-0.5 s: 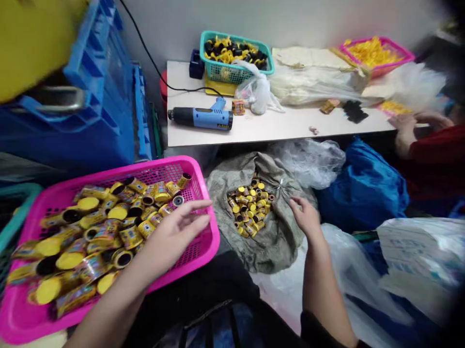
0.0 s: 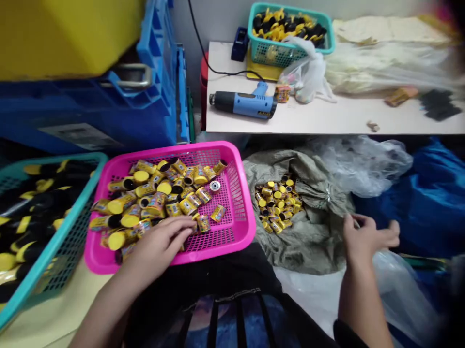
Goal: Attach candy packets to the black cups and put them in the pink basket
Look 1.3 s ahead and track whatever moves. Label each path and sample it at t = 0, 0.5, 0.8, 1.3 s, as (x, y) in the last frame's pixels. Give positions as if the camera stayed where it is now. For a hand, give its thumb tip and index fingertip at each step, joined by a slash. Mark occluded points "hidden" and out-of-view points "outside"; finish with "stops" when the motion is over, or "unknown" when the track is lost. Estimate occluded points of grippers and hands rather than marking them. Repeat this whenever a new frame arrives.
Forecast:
black cup with yellow candy wrapper: (218, 213) (213, 217) (210, 222) (222, 224)
left hand: (190, 231)/(195, 226) (201, 226)/(203, 221) (207, 233)/(206, 225) (204, 227)/(205, 209)
right hand: (342, 213)/(349, 217) (216, 217)/(210, 211) (214, 229)/(199, 210) (231, 224)/(221, 212)

